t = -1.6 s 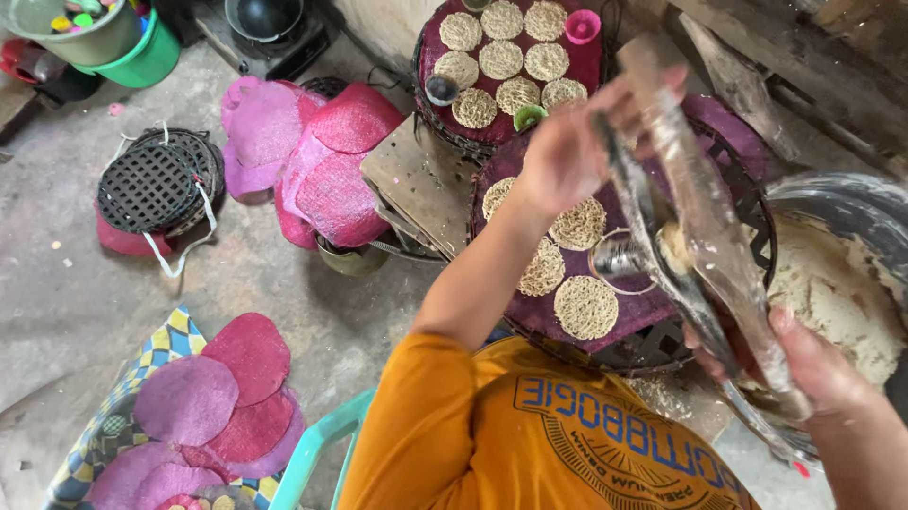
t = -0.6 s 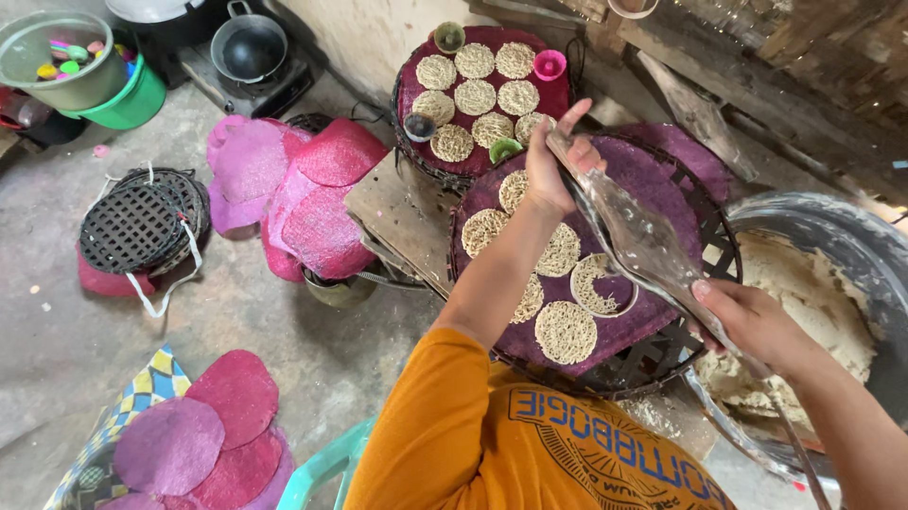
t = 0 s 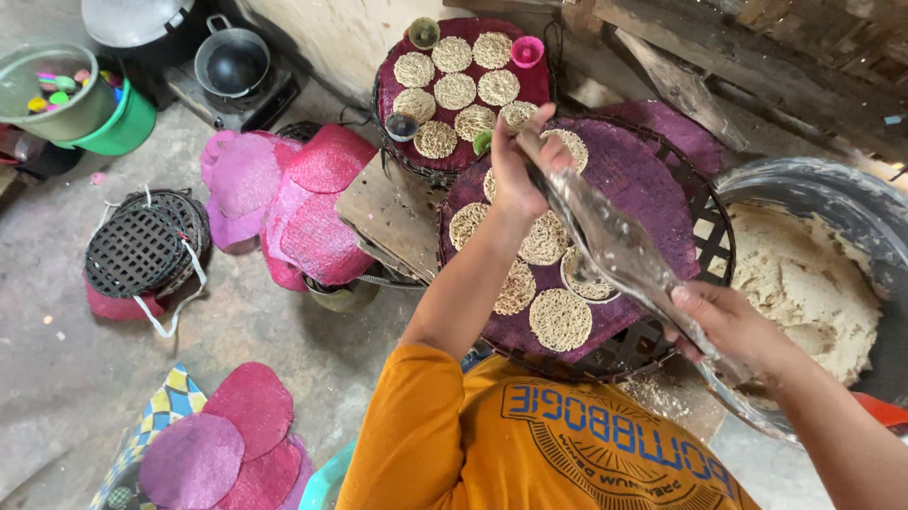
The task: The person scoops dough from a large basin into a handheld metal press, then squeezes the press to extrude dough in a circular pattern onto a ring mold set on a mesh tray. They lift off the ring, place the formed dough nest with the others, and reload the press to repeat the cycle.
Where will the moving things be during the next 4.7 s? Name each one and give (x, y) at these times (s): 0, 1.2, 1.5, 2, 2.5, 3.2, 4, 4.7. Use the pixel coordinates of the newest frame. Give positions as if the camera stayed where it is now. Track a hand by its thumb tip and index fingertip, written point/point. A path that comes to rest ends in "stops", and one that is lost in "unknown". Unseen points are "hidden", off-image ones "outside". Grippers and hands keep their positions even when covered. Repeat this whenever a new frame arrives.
press half with metal dough cylinder: (596, 264) (630, 276) (593, 249) (456, 225) (414, 227) (481, 255) (770, 331) (736, 286)
wooden press plunger with handles: (624, 252) outside (889, 293) (665, 256) (594, 262) (659, 309) (701, 332) (727, 347)
wooden dough spatula: (804, 416) (804, 416) (794, 404) (782, 389) (803, 359) (825, 361) outside outside
left hand: (498, 120)/(555, 108) (633, 286)/(668, 231) (686, 289)/(729, 229) (501, 250)/(496, 187) (465, 259)/(461, 231) (517, 257)/(527, 228) (760, 332)/(782, 300) (731, 287)/(739, 253)
right hand: (680, 293)/(666, 316) outside outside (806, 407)/(802, 407) (831, 351)/(830, 355) (831, 364)/(822, 380) outside outside

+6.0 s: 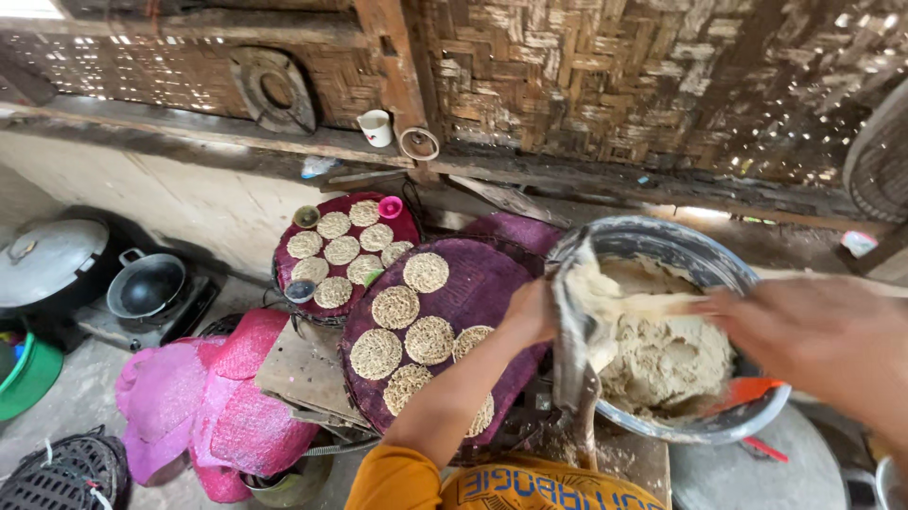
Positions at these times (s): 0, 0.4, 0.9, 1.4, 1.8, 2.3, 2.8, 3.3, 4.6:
press half with metal dough cylinder: (575, 312) (541, 292) (590, 323) (546, 286) (547, 284) (544, 279) (503, 263) (470, 298) (487, 318)
wooden press plunger with handles: (593, 375) (587, 374) (601, 401) (588, 362) (592, 355) (593, 373) (570, 354) (602, 355) (537, 293)
wooden dough spatula: (688, 305) (691, 305) (664, 286) (720, 275) (686, 328) (644, 338) (692, 326) (710, 408) (710, 408)
left hand: (574, 311)/(565, 290) (569, 274)/(593, 270) (587, 332)/(584, 298) (574, 292)/(567, 265) (557, 274)/(559, 259) (538, 248)/(567, 249) (536, 285)/(539, 266) (494, 334)/(500, 297) (492, 343)/(492, 284)
right hand: (727, 328)/(722, 302) (710, 323)/(726, 297) (672, 310)/(690, 300) (713, 308)/(711, 288) (693, 343)/(706, 330) (661, 346)/(665, 336) (711, 342)/(706, 332) (652, 345)/(583, 362) (591, 378)/(539, 338)

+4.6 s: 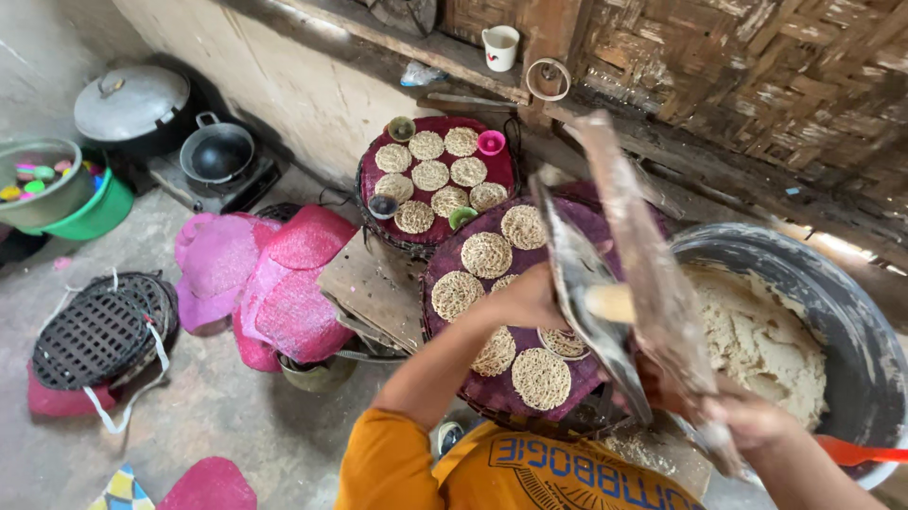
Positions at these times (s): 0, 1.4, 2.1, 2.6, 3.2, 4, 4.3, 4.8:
press half with metal dough cylinder: (589, 297) (610, 320) (599, 329) (581, 265) (373, 348) (391, 358) (388, 357) (387, 364)
wooden press plunger with handles: (660, 290) (661, 300) (646, 316) (640, 258) (325, 364) (340, 362) (335, 366) (331, 370)
white ring mold: (566, 333) (566, 333) (566, 333) (566, 333) (563, 336) (580, 276) (559, 271) (568, 274)
left hand: (587, 325)/(606, 263) (527, 184)/(554, 182) (521, 187)/(548, 191) (599, 291)/(589, 251) (422, 337)/(413, 313) (418, 340)/(415, 329) (411, 343)/(410, 336) (396, 343)/(405, 344)
right hand: (710, 403)/(636, 334) (724, 375)/(688, 375) (702, 390)/(676, 400) (686, 352)/(626, 332) (593, 335)/(607, 339) (605, 276)/(616, 277) (580, 264)/(591, 265) (665, 262)/(679, 265)

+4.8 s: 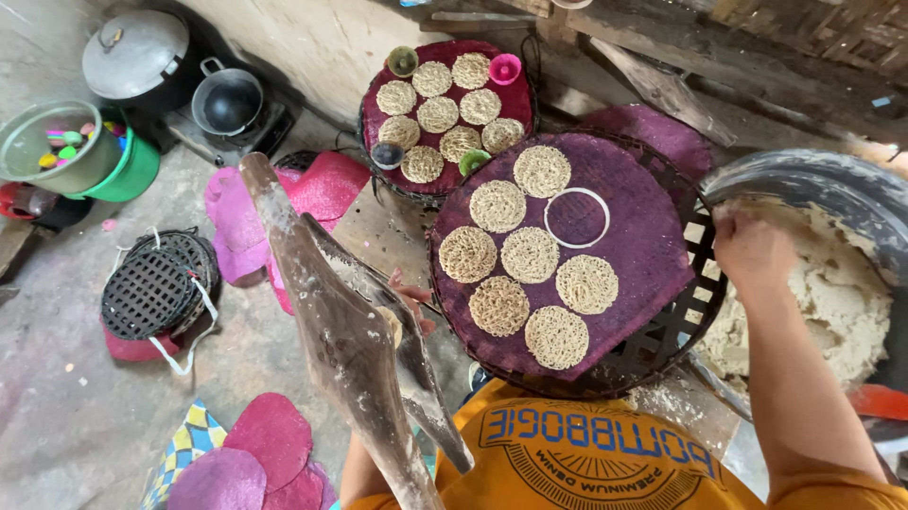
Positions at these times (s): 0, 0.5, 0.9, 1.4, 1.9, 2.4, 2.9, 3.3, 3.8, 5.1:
press half with metal dough cylinder: (397, 329) (412, 335) (429, 344) (456, 363) (465, 382) (481, 421) (494, 452) (577, 249) (652, 273) (624, 265)
wooden press plunger with handles: (340, 337) (361, 337) (375, 341) (396, 352) (406, 357) (417, 350) (424, 347) (650, 233) (738, 241) (664, 251)
white ring mold: (577, 218) (577, 218) (577, 218) (599, 261) (594, 268) (591, 262) (591, 270) stops
left hand: (405, 307)/(415, 307) (439, 309)/(446, 302) (450, 314)/(454, 300) (449, 328)/(448, 304) (449, 334)/(446, 301) (456, 335)/(448, 294) (464, 334)/(450, 284) (563, 264)/(558, 240) (617, 144)/(631, 39) (517, 117)/(579, 109)
right hand: (705, 202)/(722, 204) (720, 311)/(708, 319) (661, 416)/(661, 430) (601, 294)/(603, 283) (589, 300)/(594, 295) (540, 303)/(538, 250) (551, 310)/(548, 251) (707, 352)/(625, 292) (817, 301)/(699, 328) (718, 291)/(710, 317)

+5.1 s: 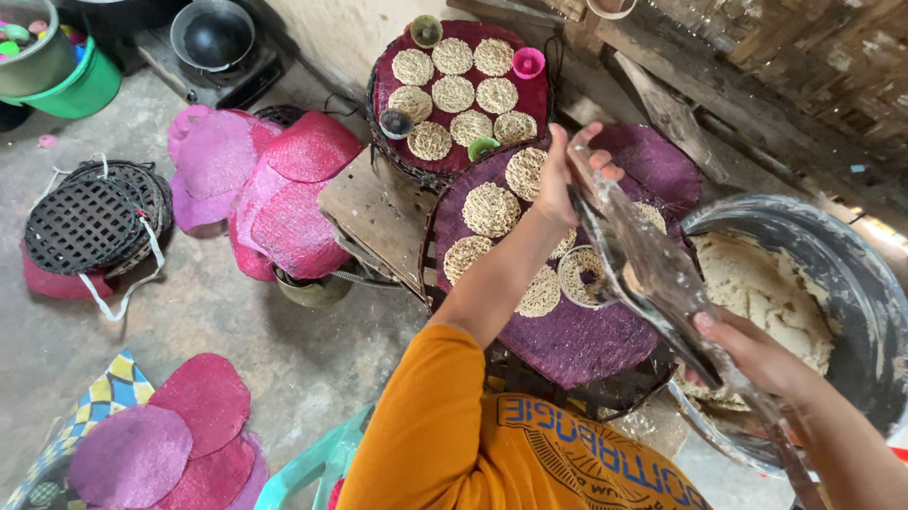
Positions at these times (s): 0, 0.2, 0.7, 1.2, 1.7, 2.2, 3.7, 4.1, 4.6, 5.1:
press half with metal dough cylinder: (619, 276) (602, 265) (648, 251) (603, 290) (553, 334) (496, 383) (654, 284) (666, 265) (664, 279) (732, 265)
wooden press plunger with handles: (660, 269) (641, 258) (691, 237) (497, 246) (441, 285) (456, 286) (687, 275) (700, 261) (695, 278) (782, 256)
white ring mold: (587, 276) (587, 276) (587, 276) (583, 274) (606, 264) (639, 285) (661, 291) stops
left hand: (547, 110)/(608, 115) (525, 91)/(590, 95) (566, 108)/(649, 132) (543, 260)/(531, 222) (495, 275)/(485, 230) (510, 282)/(507, 235) (594, 112)/(651, 108) (608, 101)/(673, 100) (604, 106)/(679, 109) (728, 266)/(713, 246)
right hand: (699, 315)/(683, 338) (676, 305)/(665, 321) (731, 309)/(693, 312) (617, 265)/(629, 270) (635, 262)/(641, 268) (666, 286)/(681, 288) (721, 303)/(702, 341) (735, 297)/(728, 300) (738, 321)/(706, 343) (802, 301)/(785, 297)

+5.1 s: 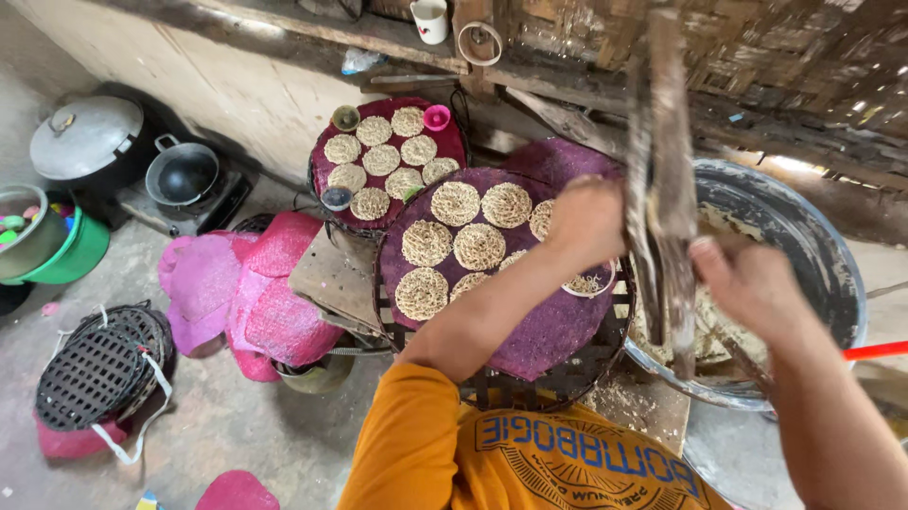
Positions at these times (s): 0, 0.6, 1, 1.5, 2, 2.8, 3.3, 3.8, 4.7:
press half with metal dough cylinder: (638, 227) (613, 294) (597, 294) (448, 249) (403, 264) (443, 266) (671, 301) stops
wooden press plunger with handles: (672, 205) (825, 365) outside (651, 248) (589, 254) (612, 281) (689, 348) stops
wooden dough spatula: (745, 361) (745, 361) (745, 361) (725, 353) (751, 330) (710, 314) (834, 321) outside outside
left hand: (637, 229)/(618, 216) (604, 316)/(613, 278) (605, 312)/(635, 228) (514, 268)/(504, 246) (463, 276)/(445, 242) (508, 274)/(505, 247) (660, 314)/(671, 273) (656, 305)/(659, 284) (659, 306)/(655, 285)
right hand: (697, 237)/(695, 240) (834, 276)/(891, 222) (907, 337)/outside (729, 356)/(728, 356) (758, 325)/(760, 327) (707, 321)/(709, 326) (873, 359)/(837, 340) (820, 322)/(774, 275) (787, 331)/(752, 278)

